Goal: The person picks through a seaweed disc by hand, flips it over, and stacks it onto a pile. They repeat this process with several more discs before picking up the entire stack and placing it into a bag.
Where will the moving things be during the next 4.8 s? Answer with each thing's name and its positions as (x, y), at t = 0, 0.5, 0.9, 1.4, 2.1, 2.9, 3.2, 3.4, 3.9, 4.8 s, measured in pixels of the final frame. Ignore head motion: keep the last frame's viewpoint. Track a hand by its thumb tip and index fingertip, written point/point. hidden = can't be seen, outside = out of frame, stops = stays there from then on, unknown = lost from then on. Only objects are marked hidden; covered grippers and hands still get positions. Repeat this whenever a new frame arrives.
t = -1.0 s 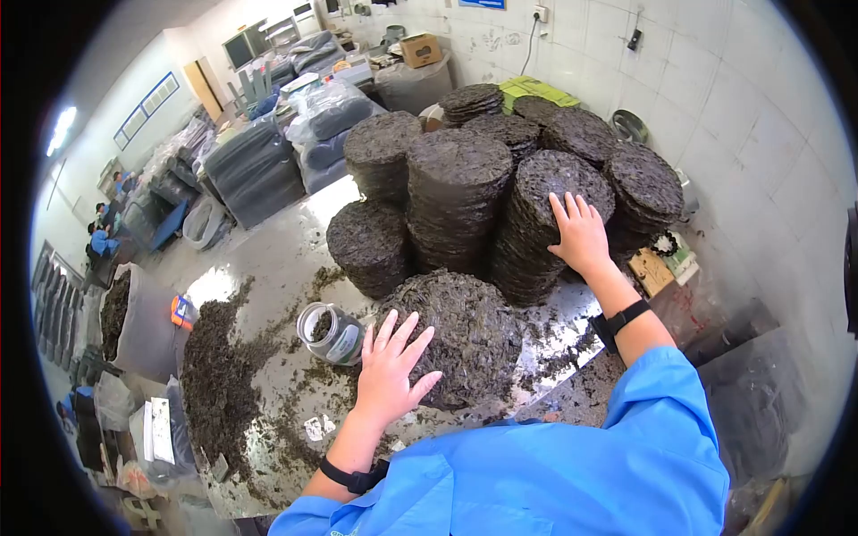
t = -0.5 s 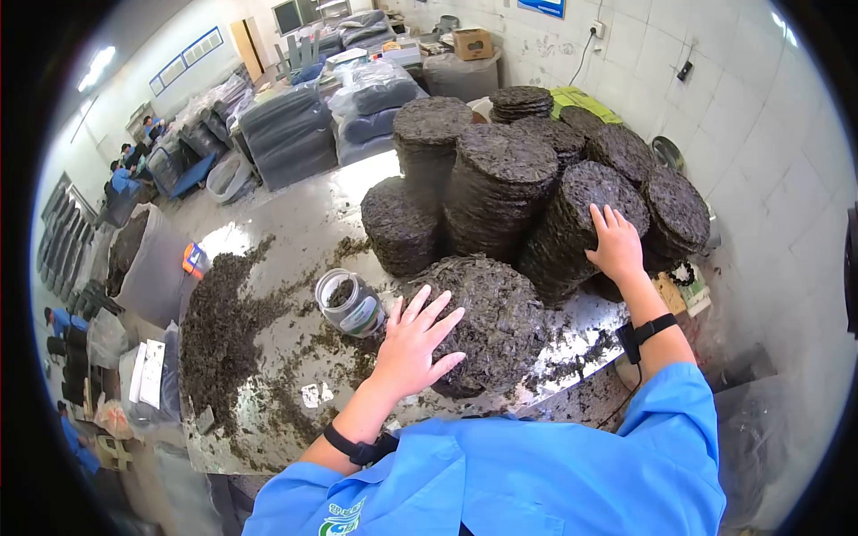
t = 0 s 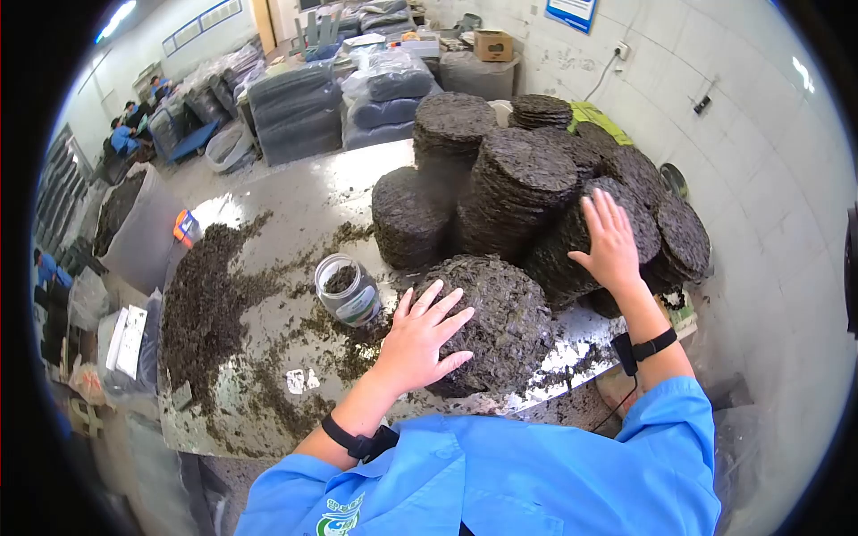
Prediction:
tall stack of dark seaweed discs: (480, 326) (480, 326) (480, 326) (480, 326) (474, 320) (527, 345) (482, 355) (462, 374) (478, 389) outside
small bunch of dark seaweed discs: (410, 202) (410, 202) (407, 205) (411, 159) (486, 303) hidden hidden hidden hidden hidden
left hand: (470, 354)/(469, 311) (423, 323)/(425, 296) (435, 313)/(433, 291) (442, 320)/(440, 297) (386, 299)/(393, 282) (418, 335)/(430, 340) (368, 353)/(358, 337) (373, 362)/(362, 353) (411, 381)/(409, 358) outside/(655, 528)
right hand: (578, 253)/(590, 198) (435, 246)/(414, 202) (426, 235)/(406, 210) (456, 185)/(442, 143) (539, 375)/(512, 330) (586, 340)/(582, 308) (615, 336)/(599, 334) (573, 345)/(561, 347) (589, 425)/(569, 416) outside

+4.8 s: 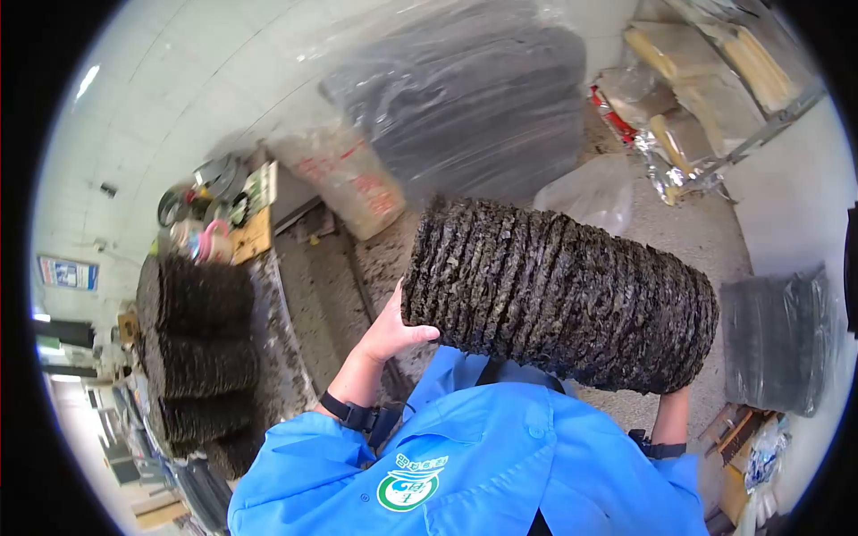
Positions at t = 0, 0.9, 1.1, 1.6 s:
tall stack of dark seaweed discs: (552, 295) (462, 304) (475, 322) (515, 329)
left hand: (438, 334)/(423, 267) (345, 352)/(363, 350) (375, 386)/(389, 386) (432, 410)/(442, 406)
right hand: (685, 332)/(669, 321) (567, 212)/(552, 189) (554, 214)/(537, 197) (556, 208)/(537, 196)

